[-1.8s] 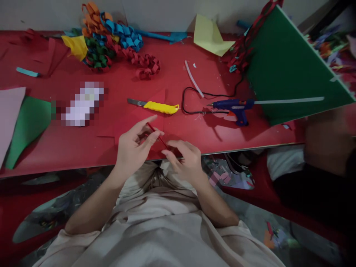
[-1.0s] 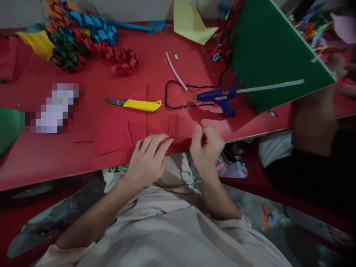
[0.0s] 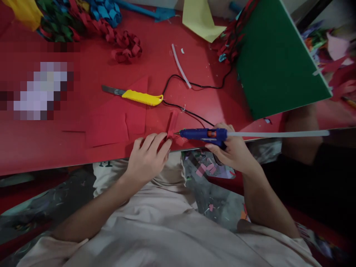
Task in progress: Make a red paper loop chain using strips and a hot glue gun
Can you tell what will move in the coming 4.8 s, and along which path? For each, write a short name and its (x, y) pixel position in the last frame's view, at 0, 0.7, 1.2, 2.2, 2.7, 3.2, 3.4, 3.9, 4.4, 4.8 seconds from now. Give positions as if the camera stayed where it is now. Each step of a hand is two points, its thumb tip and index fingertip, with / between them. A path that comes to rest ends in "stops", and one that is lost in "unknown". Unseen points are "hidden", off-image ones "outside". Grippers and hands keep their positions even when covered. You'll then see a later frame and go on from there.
narrow red paper strip: (172, 127) (171, 127) (171, 127) (158, 132) (158, 132) (159, 133) (158, 133) (158, 134) (158, 130) (158, 127)
blue hot glue gun: (207, 136) (199, 139) (204, 125) (217, 117) stops
left hand: (165, 150)/(171, 141) (164, 151)/(169, 144) (164, 151)/(169, 147) (150, 147)/(151, 142) (160, 126)/(159, 128) (162, 128)/(160, 130) (160, 129)/(159, 131) (160, 130)/(160, 131) (158, 129)/(160, 131) (151, 123)/(154, 121)
right hand: (205, 145)/(208, 141) (198, 147)/(199, 141) (201, 133)/(204, 129) (250, 146)/(243, 144) (188, 142)/(183, 139) (191, 145)/(186, 142) (189, 146)/(183, 143) (187, 134)/(176, 122) (177, 124)/(167, 122) (172, 127)/(167, 124)

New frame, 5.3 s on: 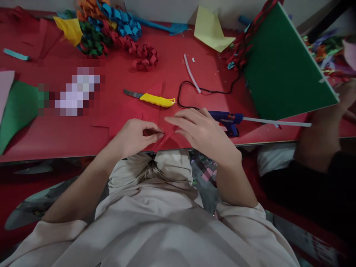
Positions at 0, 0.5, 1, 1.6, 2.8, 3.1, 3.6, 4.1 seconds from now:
narrow red paper strip: (165, 138) (166, 130) (165, 132) (165, 139) (165, 134) (163, 137) (161, 138) (158, 141)
left hand: (162, 137)/(164, 135) (160, 133)/(160, 132) (161, 135)/(161, 133) (163, 136)/(163, 134) (166, 139)/(160, 131) (163, 133)/(155, 130) (159, 135)/(149, 121) (155, 138)/(153, 138)
right hand: (180, 130)/(167, 123) (172, 135)/(169, 137) (168, 137)/(167, 138) (171, 138)/(174, 142) (168, 141)/(168, 142) (167, 141)/(169, 143) (167, 142)/(167, 145) (159, 141)/(161, 143)

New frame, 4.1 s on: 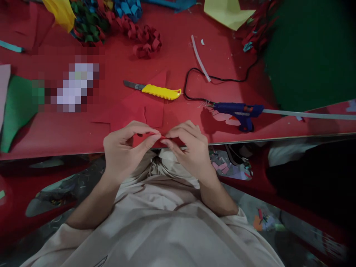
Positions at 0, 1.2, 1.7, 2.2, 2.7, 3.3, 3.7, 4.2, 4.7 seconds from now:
narrow red paper strip: (162, 138) (171, 141) (166, 147) (154, 147) (154, 132) (160, 136) (165, 144) (174, 133) (167, 127)
left hand: (159, 135)/(157, 135) (152, 152)/(158, 140) (156, 158)/(164, 153) (145, 147)/(149, 149) (133, 135)/(131, 133) (146, 144)/(147, 138) (159, 160)/(171, 168) (166, 135)/(168, 137) (167, 129)/(178, 119)
right hand: (164, 138)/(165, 140) (187, 145)/(182, 134) (171, 148)/(169, 144) (161, 144)/(162, 146) (174, 131)/(167, 124) (171, 123)/(170, 120) (168, 120)/(165, 117) (196, 122)/(193, 129) (170, 135)/(172, 140)

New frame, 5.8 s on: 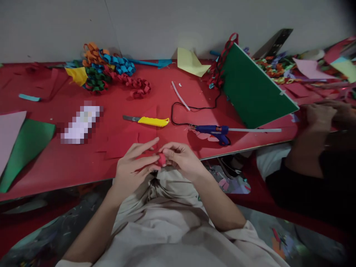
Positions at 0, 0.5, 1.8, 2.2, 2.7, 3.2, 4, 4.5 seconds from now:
narrow red paper strip: (161, 159) (158, 107) stops
red paper rectangle: (122, 145) (125, 148) (160, 149) (160, 149) (154, 152) (154, 155) (156, 156) (160, 152)
left hand: (159, 165)/(163, 158) (131, 175)/(133, 159) (123, 142)/(126, 142) (105, 156)/(110, 173) (138, 145)/(137, 136) (148, 148)/(149, 145) (152, 148)/(153, 147) (155, 156)/(155, 139)
right hand: (163, 150)/(159, 152) (170, 109)/(168, 100) (172, 147)/(168, 148) (172, 146)/(168, 146) (167, 148)/(165, 150) (167, 150)/(158, 148) (160, 148)/(158, 149) (167, 141)/(163, 142)

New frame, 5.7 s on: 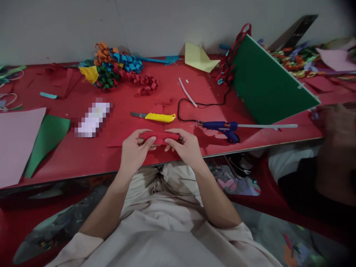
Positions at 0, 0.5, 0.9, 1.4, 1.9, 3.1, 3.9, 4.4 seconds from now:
red paper rectangle: (159, 138) (157, 140) (160, 140) (158, 146) (159, 151) stops
left hand: (157, 135)/(151, 132) (152, 136)/(152, 136) (157, 140)/(155, 137) (154, 141)/(155, 144) (159, 158)/(156, 149) (160, 150)/(159, 145) (159, 148)/(159, 145) (158, 146)/(159, 145)
right hand: (165, 139)/(165, 131) (165, 139)/(159, 134) (164, 141)/(160, 135) (165, 143)/(160, 142) (169, 150)/(159, 145) (172, 144)/(168, 144) (167, 149)/(163, 146) (164, 149)/(162, 147)

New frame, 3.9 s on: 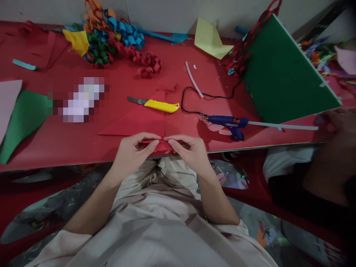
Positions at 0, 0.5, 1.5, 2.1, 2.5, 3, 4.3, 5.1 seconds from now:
red paper rectangle: (161, 145) (160, 142) (165, 137) (165, 137) (155, 148) (149, 152) (152, 144) (150, 148)
left hand: (159, 141)/(159, 137) (159, 138)/(158, 137) (84, 127)/(67, 111) (90, 122)/(49, 96) (121, 137)/(108, 117) (143, 148)/(151, 146) (88, 133)/(80, 118) (85, 127)/(72, 114)
right hand: (169, 142)/(164, 139) (165, 141)/(162, 139) (172, 135)/(170, 136) (172, 135)/(170, 137) (162, 144)/(161, 146) (156, 148)/(151, 148) (162, 141)/(159, 142) (161, 145)/(157, 146)

